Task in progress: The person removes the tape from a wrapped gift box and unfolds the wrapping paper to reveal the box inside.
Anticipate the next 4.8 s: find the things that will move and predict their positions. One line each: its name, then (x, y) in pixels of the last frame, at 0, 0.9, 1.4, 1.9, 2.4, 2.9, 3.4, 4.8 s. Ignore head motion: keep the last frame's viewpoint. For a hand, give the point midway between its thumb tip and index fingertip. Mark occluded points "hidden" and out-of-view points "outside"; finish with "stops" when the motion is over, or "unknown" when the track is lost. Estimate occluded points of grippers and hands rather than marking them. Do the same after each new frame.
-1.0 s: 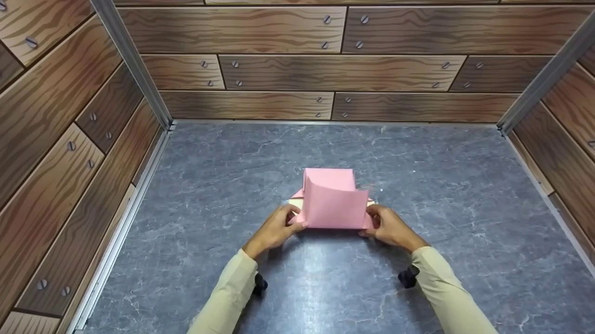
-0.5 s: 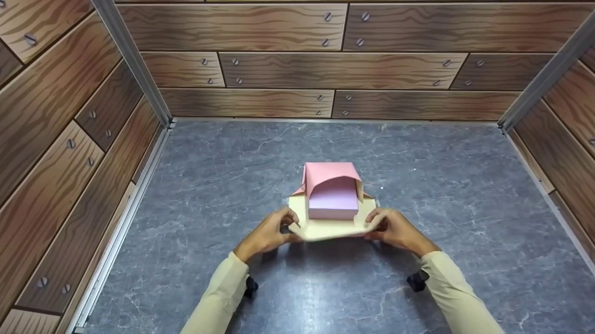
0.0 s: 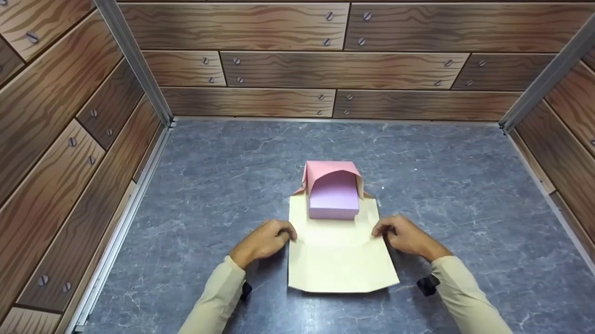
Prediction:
left hand: (302, 238) (317, 254) (327, 200) (324, 180) (315, 182) (312, 184) (311, 186) (316, 236)
right hand: (386, 237) (373, 250) (372, 210) (367, 198) (367, 191) (365, 187) (366, 186) (370, 230)

